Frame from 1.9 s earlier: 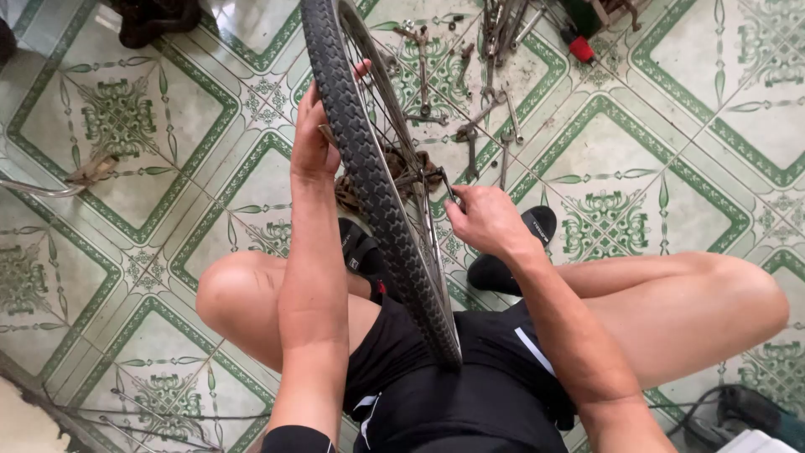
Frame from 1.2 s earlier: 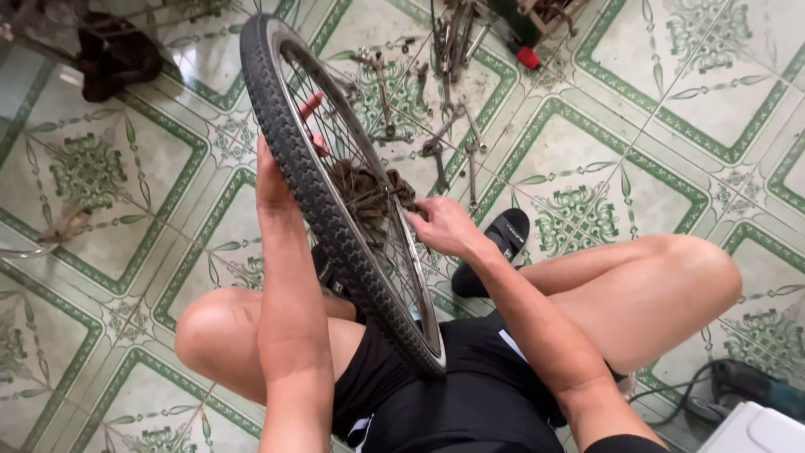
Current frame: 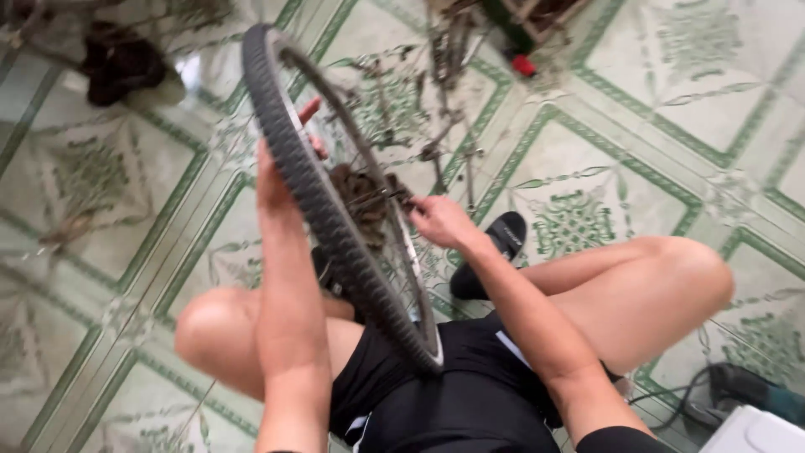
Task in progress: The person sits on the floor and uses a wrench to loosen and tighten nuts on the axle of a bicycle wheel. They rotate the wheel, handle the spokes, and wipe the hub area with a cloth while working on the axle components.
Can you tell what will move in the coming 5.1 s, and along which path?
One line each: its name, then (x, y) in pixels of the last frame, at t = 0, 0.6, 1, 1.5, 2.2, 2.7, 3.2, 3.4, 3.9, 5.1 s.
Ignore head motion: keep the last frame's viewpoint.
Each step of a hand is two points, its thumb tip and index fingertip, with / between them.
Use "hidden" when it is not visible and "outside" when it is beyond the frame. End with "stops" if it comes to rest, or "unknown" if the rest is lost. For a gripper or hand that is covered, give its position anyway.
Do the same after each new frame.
small black flat wrench: (409, 204) (415, 211) (415, 199) (408, 182) (407, 183) (406, 184) (414, 192) (431, 192) (419, 192) (410, 179)
metal locking pliers: hidden hidden hidden hidden hidden hidden hidden (324, 160) (306, 160) hidden
left hand: (281, 127)/(300, 117) (288, 119)/(313, 104) (290, 115)/(312, 100) (293, 118)/(310, 103) (292, 121)/(307, 101) (291, 122)/(315, 104) (292, 124)/(319, 108) (290, 120)/(303, 97) (272, 135)/(286, 110) (288, 117)/(304, 94)
right hand: (409, 215)/(406, 211) (410, 213)/(409, 208) (409, 201)/(403, 192) (402, 187)/(392, 169) (404, 191)/(392, 173) (411, 190)/(391, 171) (411, 199)/(406, 189) (424, 200)/(430, 196) (417, 203)/(410, 188) (412, 191)/(396, 173)

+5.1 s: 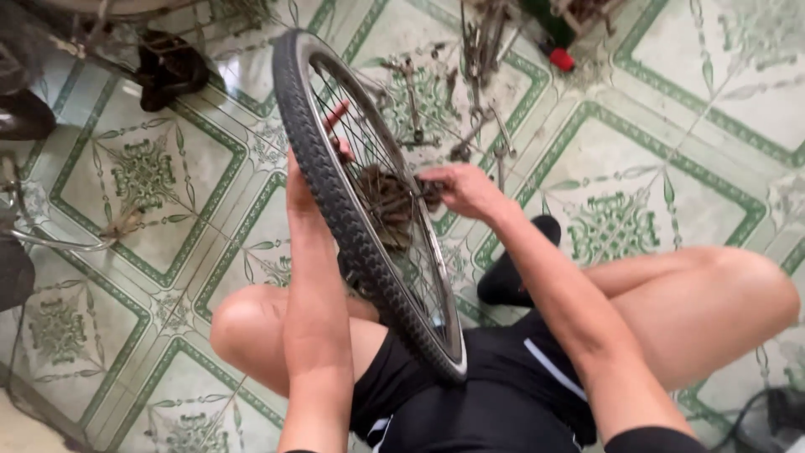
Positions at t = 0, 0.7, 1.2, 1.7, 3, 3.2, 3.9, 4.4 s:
small black flat wrench: (433, 187) (430, 192) (430, 195) (431, 199) (429, 194) (426, 189) (464, 214) (446, 207)
metal locking pliers: hidden hidden hidden hidden (347, 181) (341, 174) (325, 174) (331, 177)
left hand: (313, 130)/(328, 108) (315, 135)/(338, 118) (316, 135)/(335, 124) (311, 137)/(328, 119) (311, 137)/(329, 121) (311, 140)/(323, 122) (325, 136)/(332, 106) (324, 140)/(334, 106)
right hand: (435, 199)/(419, 182) (438, 193)/(417, 185) (431, 196)/(415, 186) (425, 207)/(419, 193) (430, 200)/(419, 189) (432, 191)/(421, 182) (458, 223)/(461, 212) (446, 218)/(448, 205)

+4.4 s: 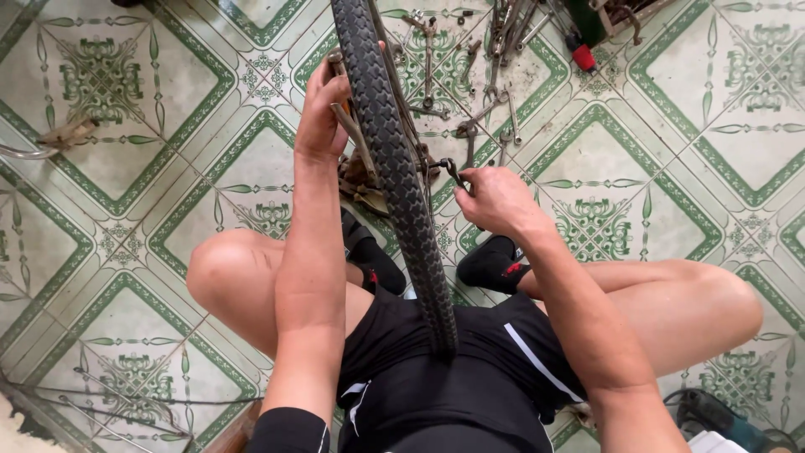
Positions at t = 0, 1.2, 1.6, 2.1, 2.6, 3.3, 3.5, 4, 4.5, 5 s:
bicycle wheel with black tire: (396, 164) (384, 158) (377, 157) (380, 156) (381, 160) (382, 158) (382, 166) (380, 167) (365, 168) (366, 171)
small black flat wrench: (458, 180) (448, 189) (444, 179) (444, 175) (442, 183) (438, 178) (440, 189) (462, 198) (445, 178) (433, 177)
metal locking pliers: (348, 123) (365, 123) (355, 120) (357, 124) (359, 123) (359, 120) (362, 125) (356, 125) (340, 121) (340, 125)
left hand: (350, 79)/(366, 41) (340, 69)/(360, 62) (336, 77)/(343, 51) (338, 81)/(345, 55) (333, 73)/(353, 60) (328, 73)/(351, 54) (335, 76)/(354, 59) (330, 80)/(342, 56) (310, 95)/(328, 58) (312, 98)/(330, 62)
right hand: (458, 191)/(459, 179) (442, 192)/(442, 177) (444, 185)/(441, 170) (440, 183)/(439, 175) (434, 186)/(431, 180) (435, 183)/(445, 206) (438, 196)/(446, 216) (454, 209)/(459, 199) (449, 186)/(440, 173) (431, 184)/(428, 168)

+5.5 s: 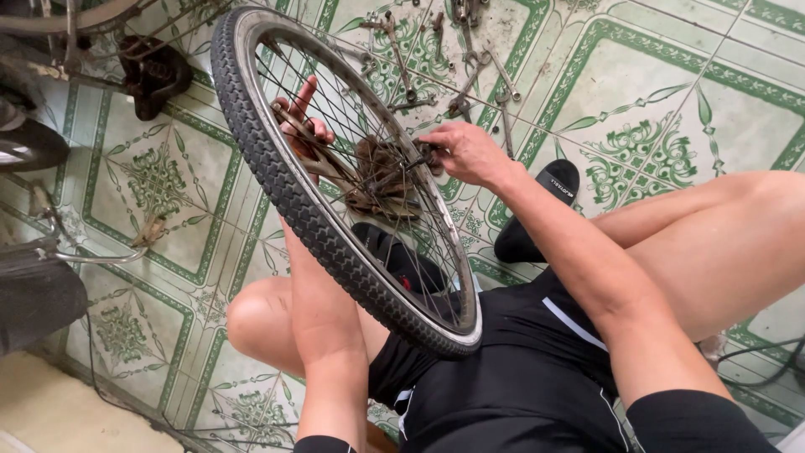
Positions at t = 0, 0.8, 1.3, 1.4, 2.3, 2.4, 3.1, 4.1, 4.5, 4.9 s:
bicycle wheel with black tire: (350, 180) (352, 182) (357, 181) (361, 183) (357, 174) (354, 172) (355, 180) (355, 190) (368, 202) (361, 193)
small black flat wrench: (430, 152) (434, 170) (430, 163) (423, 166) (464, 186) (471, 183) (450, 168) (427, 176) (428, 188) (431, 178)
metal locking pliers: (314, 146) (314, 147) (317, 141) (322, 148) (324, 147) (320, 144) (311, 139) (310, 147) (322, 163) (322, 160)
right hand: (430, 155)/(417, 141) (433, 180)/(430, 171) (428, 169)/(420, 163) (426, 173)/(423, 168) (451, 195)/(455, 192) (461, 197)/(461, 190) (450, 175)/(443, 161) (432, 182)/(435, 174) (435, 195)/(437, 190) (438, 190)/(444, 186)

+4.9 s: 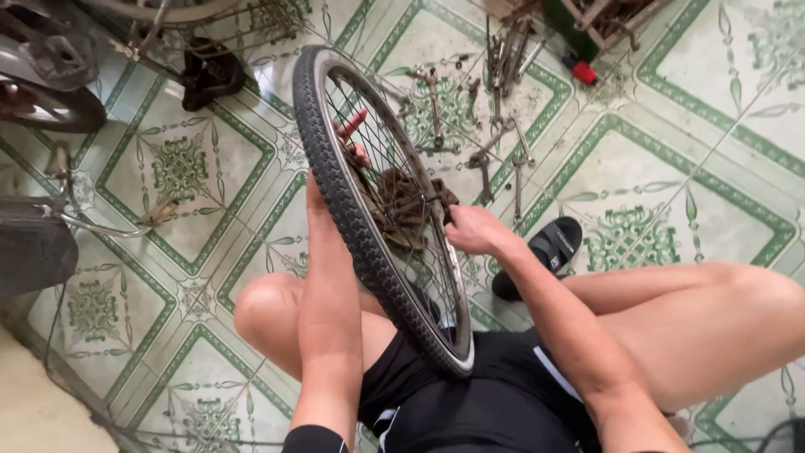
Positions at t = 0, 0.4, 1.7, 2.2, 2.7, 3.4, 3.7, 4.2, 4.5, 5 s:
bicycle wheel with black tire: (386, 210) (394, 213) (402, 213) (417, 208) (423, 191) (427, 189) (427, 193) (394, 214) (387, 210) (385, 212)
small black flat wrench: (447, 213) (451, 207) (461, 212) (468, 203) (470, 191) (470, 210) (470, 220) (470, 233) (476, 211) (453, 184)
metal locking pliers: (358, 174) (368, 173) hidden (366, 166) (366, 158) (368, 158) (372, 167) (367, 175) (364, 180) (360, 173)
left hand: (330, 138)/(339, 122) (344, 137)/(357, 119) (347, 136)/(358, 108) (359, 135)/(369, 103) (359, 125)/(364, 108) (360, 124)/(366, 106) (367, 129)/(371, 110) (343, 143)/(361, 126) (336, 147)/(346, 131) (334, 167)/(342, 130)
right hand: (452, 224)/(457, 222) (457, 216)/(459, 208) (460, 224)/(457, 196) (466, 217)/(472, 213) (457, 208)/(467, 199) (467, 209)/(473, 199) (464, 216)/(466, 227) (462, 243)/(463, 246) (474, 214)/(468, 201) (462, 186)/(442, 171)

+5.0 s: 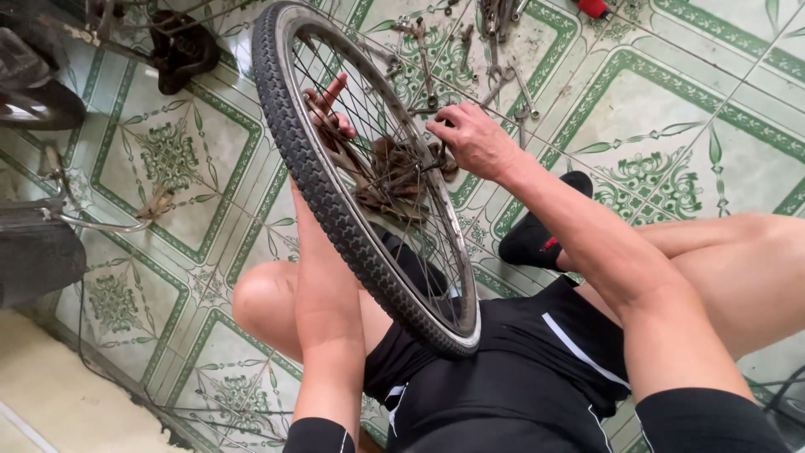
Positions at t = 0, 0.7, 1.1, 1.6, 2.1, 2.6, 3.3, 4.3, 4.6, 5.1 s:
bicycle wheel with black tire: (370, 176) (372, 175) (372, 182) (375, 189) (374, 187) (377, 177) (374, 171) (375, 163) (374, 159) (361, 158)
small black flat wrench: (443, 138) (434, 145) (438, 171) (439, 183) (436, 183) (450, 175) (445, 185) (447, 175) (445, 169) (454, 173)
left hand: (307, 131)/(312, 88) (310, 114)/(315, 80) (304, 121)/(312, 86) (313, 123)/(310, 94) (310, 120)/(314, 95) (320, 113)/(318, 85) (314, 124)/(318, 83) (320, 113)/(320, 77) (318, 120)/(318, 75) (299, 111)/(317, 75)
right hand: (454, 140)/(430, 125) (446, 149)/(425, 135) (442, 177)/(438, 172) (444, 197)/(446, 194) (437, 192)/(442, 179) (454, 189)/(453, 157) (449, 196)/(455, 193) (446, 181)/(448, 184) (443, 174)/(451, 191) (446, 176)/(446, 181)

